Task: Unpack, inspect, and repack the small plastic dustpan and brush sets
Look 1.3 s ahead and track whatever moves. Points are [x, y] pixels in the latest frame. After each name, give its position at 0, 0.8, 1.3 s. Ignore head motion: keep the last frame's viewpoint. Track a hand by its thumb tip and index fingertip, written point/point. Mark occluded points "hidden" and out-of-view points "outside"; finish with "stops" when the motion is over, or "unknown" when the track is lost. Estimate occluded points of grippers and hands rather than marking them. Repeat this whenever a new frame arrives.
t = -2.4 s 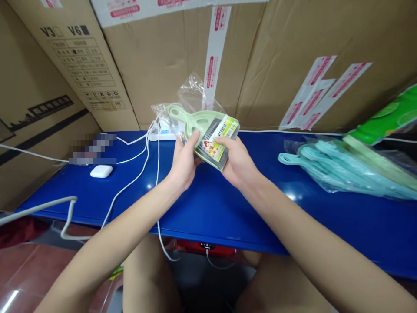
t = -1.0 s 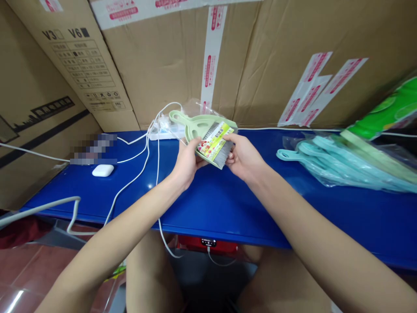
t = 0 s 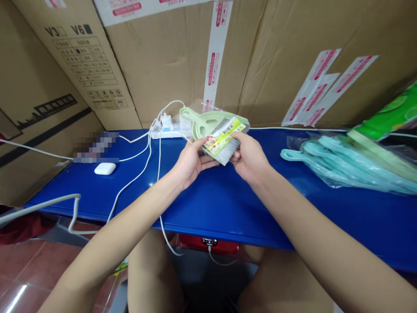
left hand: [207, 135]/[208, 135] [210, 135]/[207, 132] [219, 139]/[216, 140]
right hand: [229, 125]/[223, 135] [224, 133]/[221, 137] [229, 131]/[223, 126]

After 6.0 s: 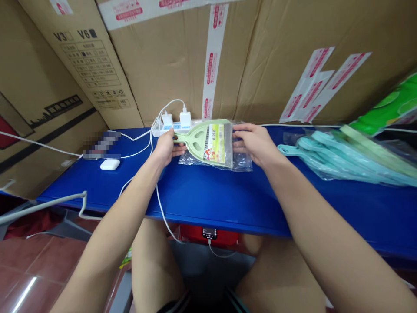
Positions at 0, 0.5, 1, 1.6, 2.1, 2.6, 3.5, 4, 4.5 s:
green dustpan and brush set in clear bag: [208, 143] [210, 152] [212, 160] [214, 154] [211, 159] [217, 170] stops
right hand: [232, 135]/[228, 129] [230, 133]/[232, 138] [233, 153]/[231, 153] [244, 155]/[234, 152] [243, 158]/[237, 159] [258, 187]/[247, 189] [248, 181]/[238, 179] [247, 183]/[243, 189] [243, 185]/[238, 186]

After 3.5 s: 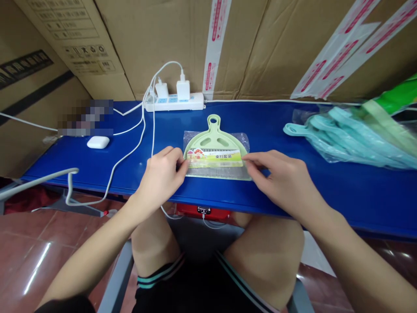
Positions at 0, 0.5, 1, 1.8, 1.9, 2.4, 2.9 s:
left hand: [181, 160]/[176, 170] [182, 156]/[182, 156] [178, 152]/[178, 152] [204, 179]/[196, 159] [200, 178]/[193, 159] [200, 180]/[189, 158] [192, 176]/[187, 159]
right hand: [248, 162]/[236, 160] [246, 164]/[241, 169] [242, 166]/[237, 167] [246, 169]/[240, 168] [247, 169]/[240, 169] [214, 173]/[213, 163] [237, 177]/[242, 166]

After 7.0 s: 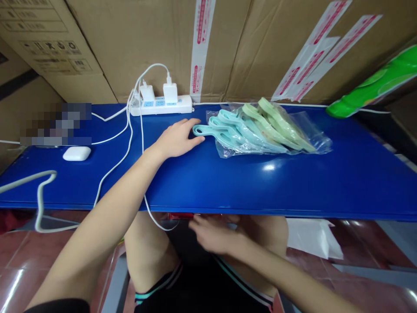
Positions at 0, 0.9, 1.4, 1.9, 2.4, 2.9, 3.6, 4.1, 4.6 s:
blue dustpan and brush set in clear bag: [231, 141] [228, 147] [228, 146] [198, 132] [186, 133] [177, 119] [188, 116] [188, 116] [186, 120]
yellow-green paper label card: hidden hidden hidden [210, 134] [197, 133] [191, 117] [203, 119] [205, 119] [200, 125]
stack of bagged blue and green dustpan sets: [259, 132] [266, 136] [266, 136] [272, 135] [269, 137] [268, 144] stops
left hand: [199, 139]/[199, 123] [205, 136]/[203, 130] [203, 136]/[202, 128] [167, 137]/[171, 126] [156, 139]/[159, 128] [144, 130]/[148, 117] [148, 124]/[158, 109] [148, 123]/[157, 109] [148, 127]/[156, 111]
right hand: [193, 272]/[192, 255] [212, 128]/[203, 113] [215, 127]/[210, 119] [215, 133]/[211, 127] [214, 134]/[212, 128] [207, 130]/[203, 132] [219, 106]/[211, 102] [215, 112]/[211, 107] [203, 116]/[208, 102]

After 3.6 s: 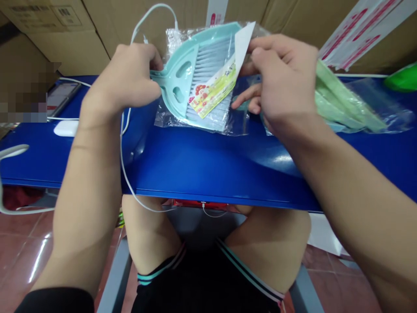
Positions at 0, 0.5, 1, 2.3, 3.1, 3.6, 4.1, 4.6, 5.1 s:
blue dustpan and brush set in clear bag: [199, 80] [199, 81] [196, 87] [200, 77] [180, 109] [181, 109] [182, 109] [184, 109] [185, 110]
yellow-green paper label card: [219, 83] [221, 83] [213, 95] hidden [224, 161] [220, 164] [219, 163] [199, 153] [202, 151]
left hand: [147, 90]/[160, 73] [147, 88]/[158, 72] [147, 93]/[157, 76] [153, 87]/[156, 75] [139, 107]/[145, 96] [143, 109]/[149, 99] [155, 91]/[148, 91] [169, 94]/[162, 83] [170, 99]/[161, 101]
right hand: [245, 58]/[233, 55] [236, 71]/[232, 64] [219, 76]/[226, 60] unknown

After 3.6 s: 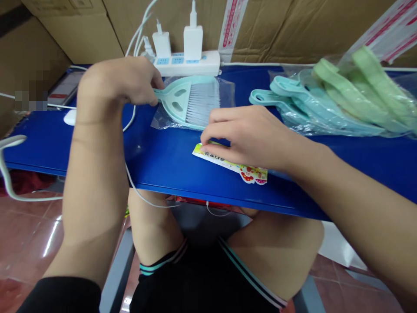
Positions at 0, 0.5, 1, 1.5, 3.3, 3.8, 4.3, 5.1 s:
blue dustpan and brush set in clear bag: [192, 102] [193, 101] [195, 101] [196, 103] [195, 104] [194, 105] [198, 46] [222, 15]
yellow-green paper label card: [231, 163] [230, 162] [209, 150] [213, 147] [216, 152] stops
left hand: [152, 100]/[158, 89] [166, 80]/[158, 80] [181, 84]/[173, 72] [181, 90]/[171, 92] [177, 82]/[169, 69] [166, 89]/[173, 78] [150, 27]/[159, 26] [173, 27]/outside
right hand: [203, 146]/[205, 147] [199, 157]/[201, 158] [192, 164]/[187, 168] [190, 163]/[183, 166] unknown

